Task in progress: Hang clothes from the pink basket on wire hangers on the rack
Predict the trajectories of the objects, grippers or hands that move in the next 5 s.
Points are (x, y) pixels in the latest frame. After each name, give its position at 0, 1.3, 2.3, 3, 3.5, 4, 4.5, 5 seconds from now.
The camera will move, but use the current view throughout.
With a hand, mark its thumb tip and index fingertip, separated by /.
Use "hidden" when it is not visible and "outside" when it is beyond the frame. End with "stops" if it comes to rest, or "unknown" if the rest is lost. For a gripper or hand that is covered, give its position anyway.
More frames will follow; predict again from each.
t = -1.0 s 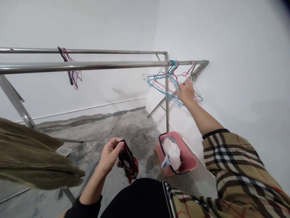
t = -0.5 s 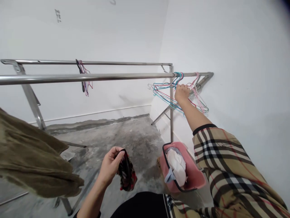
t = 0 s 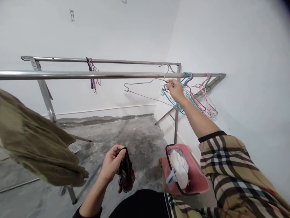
red patterned sleeveless top: (126, 171) (128, 162) (132, 171) (136, 165) (140, 161) (141, 164) (147, 164) (144, 159)
white wire hanger: (156, 91) (149, 160) (152, 148) (139, 149) (139, 147) (140, 148) (152, 142) (142, 138)
left hand: (127, 149)/(124, 151) (130, 144)/(129, 145) (138, 148)/(139, 145) (122, 151)/(123, 149) (122, 152)/(123, 150) (125, 149)/(127, 149) (111, 146)/(112, 145) (121, 146)/(120, 141)
right hand: (166, 82)/(165, 83) (158, 161)/(157, 169) (139, 178)/(139, 169) (160, 161)/(162, 163) (171, 151)/(166, 145) (164, 151)/(162, 150) (178, 149)/(174, 145) (165, 150)/(163, 146)

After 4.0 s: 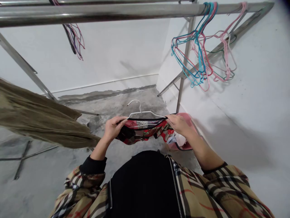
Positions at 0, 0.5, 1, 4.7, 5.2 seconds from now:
red patterned sleeveless top: (143, 131) (147, 130) (143, 127) (56, 108) (56, 108)
white wire hanger: (141, 117) (151, 111) (135, 107) hidden hidden
white top with blue trim: (180, 139) (180, 139) (180, 139) (180, 118) (171, 118)
left hand: (125, 120)/(127, 119) (111, 117)/(113, 116) (121, 116)/(120, 113) (170, 119)/(170, 116) (154, 113)/(152, 115)
right hand: (166, 119)/(164, 118) (181, 116)/(176, 113) (167, 118)/(165, 114) unknown

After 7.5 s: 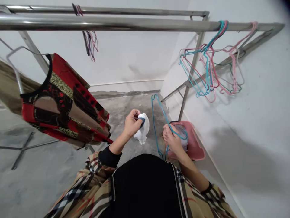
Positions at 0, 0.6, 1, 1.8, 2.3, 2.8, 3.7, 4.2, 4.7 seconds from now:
white top with blue trim: (142, 128) (156, 138) (157, 137) (143, 131) (152, 137) (147, 133) (152, 133) (154, 132) (154, 134)
teal blue wire hanger: (162, 127) (163, 120) (163, 120) (161, 138) (161, 131) (165, 123) (152, 123) (153, 126) (152, 127)
left hand: (142, 119)/(140, 116) (144, 127)/(147, 124) (155, 129)/(155, 129) (150, 125)/(150, 127) (149, 128)/(151, 125) (150, 126)/(152, 122) (135, 123)/(136, 120) (134, 126)/(136, 123) (135, 125)/(137, 123)
right hand: (165, 127)/(163, 129) (161, 124)/(160, 125) (162, 123)/(161, 123) (166, 133)/(162, 139) (162, 126)/(161, 130) (151, 131)/(151, 130) (174, 127)/(171, 127) (178, 124)/(176, 122) (171, 130)/(171, 133)

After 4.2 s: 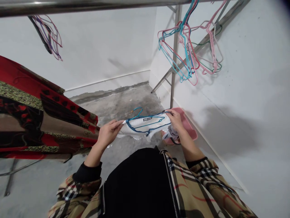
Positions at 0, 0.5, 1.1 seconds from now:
white top with blue trim: (145, 127) (144, 129) (140, 123)
teal blue wire hanger: (143, 121) (142, 122) (134, 107)
left hand: (122, 125)/(125, 122) (123, 124)/(126, 121) (120, 118)/(119, 112)
right hand: (167, 113)/(165, 112) (160, 121)/(161, 124) (159, 114)/(155, 115)

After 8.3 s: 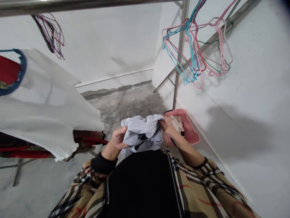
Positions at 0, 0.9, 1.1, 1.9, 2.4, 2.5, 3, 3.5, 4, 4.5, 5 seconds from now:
light grey shirt: (142, 133) (156, 127) (154, 127) (135, 138) (135, 128) (134, 128) (132, 125) (137, 127) (141, 128) stops
light turquoise wire hanger: (179, 61) (179, 61) (179, 61) (179, 54) (177, 63) (179, 86) (168, 133) (158, 130) (154, 116) (155, 116) (141, 115)
left hand: (130, 124)/(138, 125) (148, 122)/(150, 116) (145, 119)/(147, 115) (140, 122)/(138, 128) (133, 111)/(134, 115) (131, 110)/(131, 112) (130, 110)/(130, 106) unknown
right hand: (155, 119)/(152, 119) (156, 112)/(150, 111) (162, 111)/(156, 109) (192, 65)/(190, 66) (190, 102)/(185, 102) (177, 119)/(176, 118) (175, 133)/(168, 135) (155, 125)/(154, 131) (160, 117)/(163, 115) (155, 120)/(155, 118) unknown

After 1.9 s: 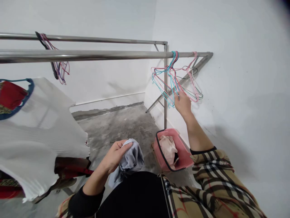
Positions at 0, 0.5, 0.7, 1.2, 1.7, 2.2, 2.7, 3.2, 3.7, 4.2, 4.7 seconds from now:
light grey shirt: (129, 160) (130, 150) (129, 150) (127, 147) (131, 149) (135, 150) (134, 151) (135, 149) (136, 147) (139, 145) (135, 143)
light turquoise wire hanger: (165, 86) (163, 94) (166, 110) (161, 154) (152, 151) (148, 137) (150, 137) (136, 136) (135, 135) (135, 137) (134, 132)
left hand: (135, 143)/(133, 149) (129, 133)/(129, 136) (126, 132)/(126, 134) (125, 131)/(125, 128) unknown
right hand: (175, 95)/(173, 95) (177, 123)/(173, 123) (168, 139)/(167, 138) (167, 154)/(161, 157) (149, 146)/(147, 152) (153, 137)/(155, 136) (149, 141)/(148, 139) unknown

